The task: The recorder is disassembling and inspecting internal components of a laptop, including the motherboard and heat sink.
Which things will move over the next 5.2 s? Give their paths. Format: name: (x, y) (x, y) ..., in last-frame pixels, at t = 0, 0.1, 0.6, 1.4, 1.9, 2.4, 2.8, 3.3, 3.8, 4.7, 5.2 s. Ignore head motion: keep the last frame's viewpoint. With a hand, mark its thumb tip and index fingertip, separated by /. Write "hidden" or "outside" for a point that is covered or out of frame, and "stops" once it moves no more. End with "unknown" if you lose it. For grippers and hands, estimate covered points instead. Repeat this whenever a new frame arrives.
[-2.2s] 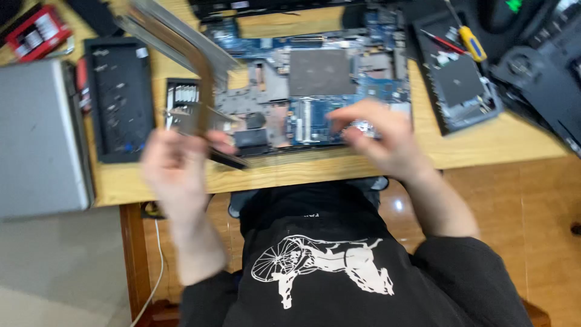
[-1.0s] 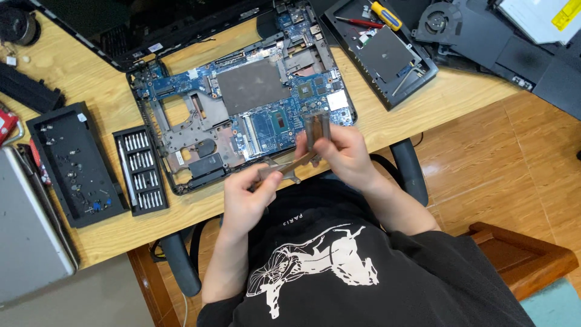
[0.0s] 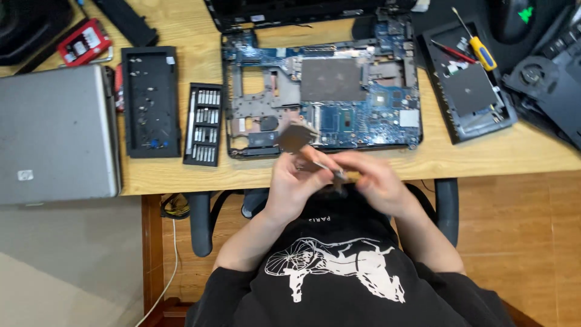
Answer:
copper heat sink with heat pipe: (325, 163) (313, 160) (314, 137) (301, 141) (359, 146) (371, 107) (373, 102) (374, 100) (373, 101) (369, 106) (369, 106)
left hand: (328, 173)/(317, 162) (314, 164)/(305, 157) (282, 134)/(290, 121) (256, 138)/(275, 110) (308, 152)/(304, 126) (346, 142)/(343, 116) (355, 149)/(344, 116) (354, 142)/(346, 116) (356, 137)/(357, 113) (213, 126)/(198, 115) (195, 113)/(186, 102)
right hand: (362, 180)/(339, 152) (332, 190)/(323, 160) (358, 150)/(350, 137) (341, 183)/(333, 162) (409, 138)/(423, 109) (413, 69)/(419, 45) (404, 67)/(407, 42) (407, 70)/(411, 50) (387, 104)/(388, 97) (451, 64)/(449, 66) (464, 103)/(461, 100)

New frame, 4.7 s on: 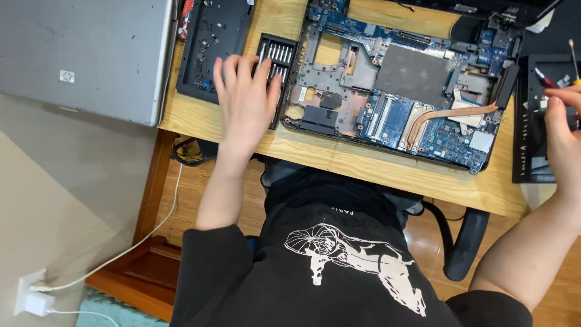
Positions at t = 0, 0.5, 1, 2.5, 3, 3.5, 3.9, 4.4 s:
silver precision screwdriver: (261, 55) hidden hidden (413, 166) (415, 166) (403, 177) (409, 162) (435, 150)
left hand: (277, 78)/(266, 60) (263, 57)/(259, 41) (266, 46)/(265, 40) (207, 41)/(201, 37) unknown
right hand: (551, 103)/(547, 105) (560, 150)/(556, 146) (513, 152)/(509, 144) (425, 169)/(426, 166) (426, 170)/(427, 166) (418, 170)/(416, 165) (414, 168)/(420, 159) (454, 155)/(461, 153)

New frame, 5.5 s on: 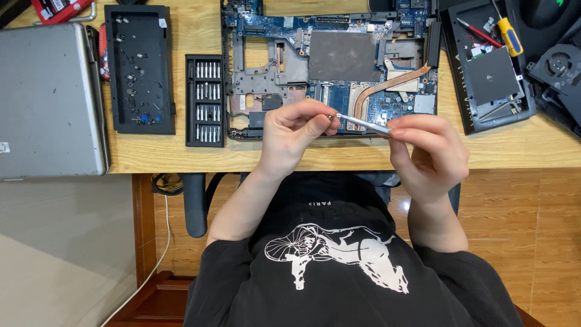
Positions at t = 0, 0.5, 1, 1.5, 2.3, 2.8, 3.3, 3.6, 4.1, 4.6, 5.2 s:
silver precision screwdriver: (379, 129) (378, 130) (372, 133) (383, 131) (409, 72) (404, 70) (422, 65) (426, 69) (427, 75) (438, 90) (418, 112)
small heat sink screw: (331, 117) (333, 121) (324, 132) (344, 129) hidden hidden hidden hidden hidden hidden (367, 103)
left hand: (327, 121)/(333, 114) (332, 124)/(330, 113) (340, 138)/(337, 124) (352, 138)/(351, 118) (366, 128)/(366, 107) (367, 128)/(366, 106) (363, 111)/(368, 94) (357, 86)/(362, 84) (366, 87)/(361, 82) (375, 104)/(383, 83) (356, 107)/(362, 87)
right hand: (386, 131)/(396, 128) (384, 131)/(392, 126) (386, 133)/(386, 128) (398, 132)/(399, 125) (413, 73)/(414, 64) (412, 71)/(413, 58) (424, 62)/(427, 54) (430, 68)/(433, 57) (433, 75)/(437, 65) (452, 88)/(457, 81) (434, 113)/(447, 107)

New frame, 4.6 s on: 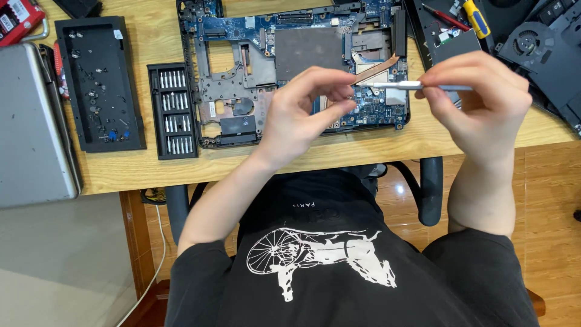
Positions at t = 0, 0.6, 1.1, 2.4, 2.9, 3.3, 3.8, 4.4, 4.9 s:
silver precision screwdriver: (410, 85) (391, 111) (380, 122) (377, 124) (378, 124) (381, 120) (431, 77) (387, 44) (386, 43)
small heat sink screw: hidden (341, 104) (324, 112) (330, 113) (326, 115) (331, 111) (388, 76) (352, 56) (354, 56)
left hand: (349, 106)/(354, 83) (330, 109)/(335, 89) (319, 114)/(324, 99) (327, 120)/(326, 106) (333, 126)/(330, 106) (335, 125)/(332, 95) (371, 128)/(358, 78) (380, 121)/(360, 75) (381, 122)/(363, 75)
right hand: (424, 83)/(428, 75) (407, 111)/(418, 105) (395, 120)/(405, 116) (386, 126)/(394, 122) (389, 126)/(398, 120) (395, 121)/(403, 117) (448, 77)/(451, 69) (398, 46)/(399, 40) (385, 44)/(390, 34)

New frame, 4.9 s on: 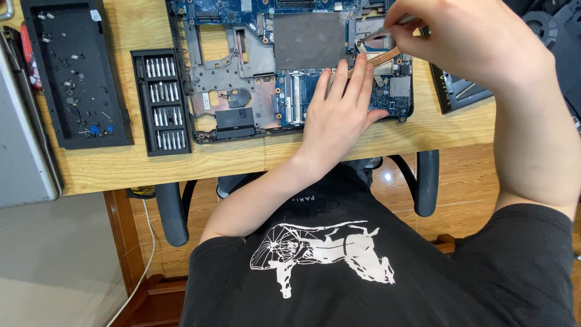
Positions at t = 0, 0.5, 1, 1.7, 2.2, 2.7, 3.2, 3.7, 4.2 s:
copper heat sink with heat pipe: (375, 61) (380, 59) (371, 77) stops
silver precision screwdriver: (394, 29) (403, 21) (457, 61) (403, 118) (388, 126) (398, 139) (392, 152) stops
small heat sink screw: (360, 44) hidden hidden hidden hidden hidden (336, 128) (341, 131) (337, 141)
left hand: (384, 114)/(367, 64) (384, 116)/(368, 63) (349, 42)/(352, 29) (357, 119)/(360, 110) (337, 128)/(341, 117) (336, 132)/(342, 123) (332, 130)/(339, 123) (337, 135)/(340, 125) (345, 150)/(346, 138)
right hand: (393, 31)/(399, 20) (407, 23)/(412, 8) (481, 52)/(467, 59) (411, 117)/(416, 105) (391, 129)/(396, 120) (389, 142)/(391, 132) (386, 149)/(392, 141) (388, 152)/(395, 141) (394, 153)/(391, 141)

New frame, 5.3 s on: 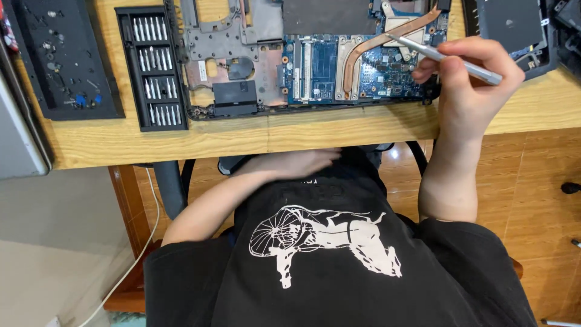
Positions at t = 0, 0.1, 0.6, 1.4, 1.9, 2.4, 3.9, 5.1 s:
silver precision screwdriver: (445, 59) (446, 61) (447, 56) (444, 54) (405, 115) (398, 123) (381, 148) (383, 157)
left hand: (331, 169)/(340, 160) (324, 160)/(331, 148) (299, 147)/(300, 131) (330, 147)/(329, 138) (334, 108)/(337, 99) (332, 108)/(332, 97) (306, 139)/(305, 119) (315, 145)/(309, 122)
right hand: (448, 56)/(446, 52) (449, 57)/(448, 50) (450, 50)/(445, 47) (443, 46)/(441, 41) (406, 113)/(404, 104) (390, 122)/(392, 112) (377, 151)/(380, 130) (373, 158)/(379, 138)

